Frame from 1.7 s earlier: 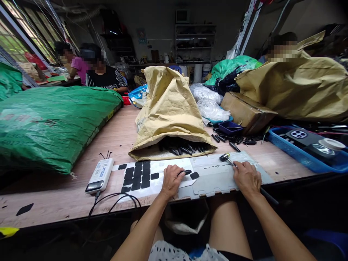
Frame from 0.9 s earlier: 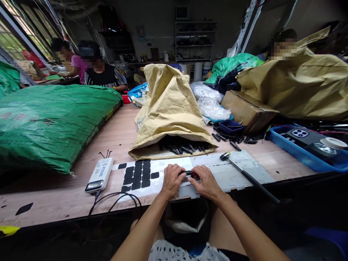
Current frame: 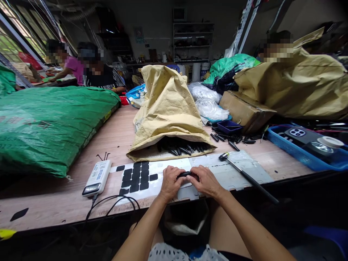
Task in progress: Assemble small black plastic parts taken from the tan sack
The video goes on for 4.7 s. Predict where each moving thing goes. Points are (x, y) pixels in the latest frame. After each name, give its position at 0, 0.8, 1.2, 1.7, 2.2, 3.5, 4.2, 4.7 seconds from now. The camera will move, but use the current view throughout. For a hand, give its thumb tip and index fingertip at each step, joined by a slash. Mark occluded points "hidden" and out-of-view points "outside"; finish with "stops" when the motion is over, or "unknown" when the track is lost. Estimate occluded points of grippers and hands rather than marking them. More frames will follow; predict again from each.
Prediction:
small mallet with black handle: (248, 177) (248, 177) (248, 177) (248, 177) (248, 177) (248, 177) (248, 177) (231, 178)
black pen-shaped plastic part: hidden hidden hidden hidden hidden hidden (172, 151) (184, 175)
left hand: (186, 178)/(187, 173) (185, 177)/(187, 173) (185, 177)/(185, 173) (185, 176)/(187, 174) (183, 175)/(185, 179) (198, 201)/(197, 210) (175, 155)/(173, 155) (183, 177)/(183, 174)
right hand: (188, 177)/(193, 180) (186, 179)/(193, 180) (188, 179)/(193, 180) (188, 180)/(191, 180) (187, 181)/(193, 183) (199, 171)/(201, 172) (220, 160)/(222, 153) (220, 167)/(219, 165)

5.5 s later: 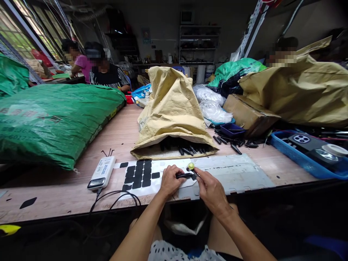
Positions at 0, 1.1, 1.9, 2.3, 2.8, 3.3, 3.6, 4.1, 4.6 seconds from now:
small mallet with black handle: (208, 188) (251, 175) stops
black pen-shaped plastic part: (184, 175) (187, 174) (185, 173) (183, 173) (183, 174) (198, 212) hidden hidden hidden
left hand: (184, 178)/(184, 176) (185, 176)/(185, 174) (185, 178)/(185, 173) (183, 176)/(184, 174) (184, 176)/(185, 173) (196, 211)/(198, 206) (184, 221)/(185, 213) (181, 154)/(186, 153) (183, 155)/(185, 153)
right hand: (199, 179)/(192, 169) (191, 178)/(190, 173) (191, 176)/(193, 177) (188, 175)/(191, 179) (201, 170)/(202, 169) (206, 164)/(207, 165) stops

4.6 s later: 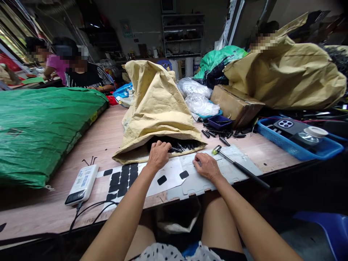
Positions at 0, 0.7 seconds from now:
left hand: (170, 154)/(172, 152) (174, 177)/(172, 172)
right hand: (195, 160)/(196, 162) (221, 156)/(223, 158)

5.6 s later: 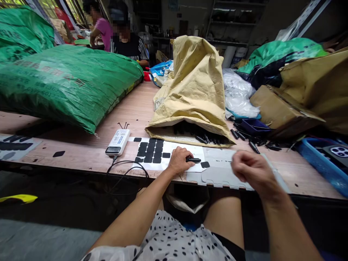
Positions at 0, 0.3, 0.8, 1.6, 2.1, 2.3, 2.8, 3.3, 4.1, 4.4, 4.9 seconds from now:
small mallet with black handle: (265, 178) (265, 178) (265, 178) (265, 178) (265, 178) (265, 178) (265, 178) (265, 178) (263, 178) (229, 175) (213, 178)
black pen-shaped plastic part: hidden hidden hidden hidden hidden hidden hidden (202, 155) (197, 161) stops
left hand: (194, 164)/(193, 159) (193, 163)/(193, 159) (193, 164)/(193, 160) (196, 164)/(195, 162) (192, 204)/(194, 198) (204, 197)/(206, 193) (200, 142)/(201, 138) (203, 158)/(201, 155) (197, 163)/(198, 160) (198, 164)/(199, 159) (196, 162)/(197, 149)
right hand: (225, 163)/(226, 165) (203, 158)/(200, 158) (202, 161)/(200, 158) (218, 154)/(217, 156) (218, 155)/(217, 156) (218, 155)/(216, 156) (218, 154)/(218, 157) (219, 154)/(218, 157) (252, 165)/(253, 168) (221, 168)/(219, 157) (213, 172)/(204, 159)

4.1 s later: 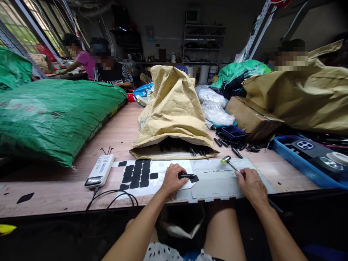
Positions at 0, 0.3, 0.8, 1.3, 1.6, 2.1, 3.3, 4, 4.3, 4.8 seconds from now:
small mallet with black handle: (249, 183) (215, 187) (201, 193) (221, 188) (249, 183) (243, 177) stops
left hand: (186, 179)/(187, 175) (187, 179)/(187, 174) (185, 178)/(184, 164) (184, 179)/(186, 168) (185, 178)/(186, 175) (186, 175)/(187, 173) (187, 173)/(188, 174) (180, 221)/(180, 222) (196, 222)/(198, 221) (190, 149)/(194, 149)
right hand: (236, 171)/(239, 174) (208, 181)/(205, 169) (200, 187)/(190, 174) (215, 181)/(209, 167) (239, 173)/(237, 165) (236, 168)/(236, 163) stops

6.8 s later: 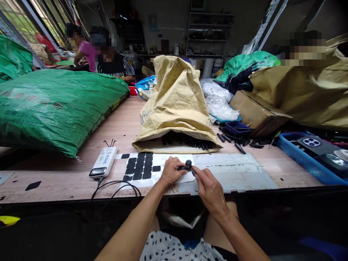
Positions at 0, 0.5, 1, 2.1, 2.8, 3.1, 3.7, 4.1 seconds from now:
small mallet with black handle: (206, 187) (230, 179) (249, 176) stops
black pen-shaped plastic part: (184, 167) (187, 168) (187, 168) (188, 164) (188, 165) (192, 170) hidden hidden
left hand: (187, 171)/(187, 168) (185, 171)/(187, 167) (185, 171)/(186, 168) (185, 164)/(185, 168) (185, 164)/(185, 168) (190, 172)/(191, 172) (184, 211)/(186, 206) (181, 159)/(182, 161)
right hand: (199, 176)/(193, 166) (220, 168)/(217, 158) (240, 162)/(239, 156) stops

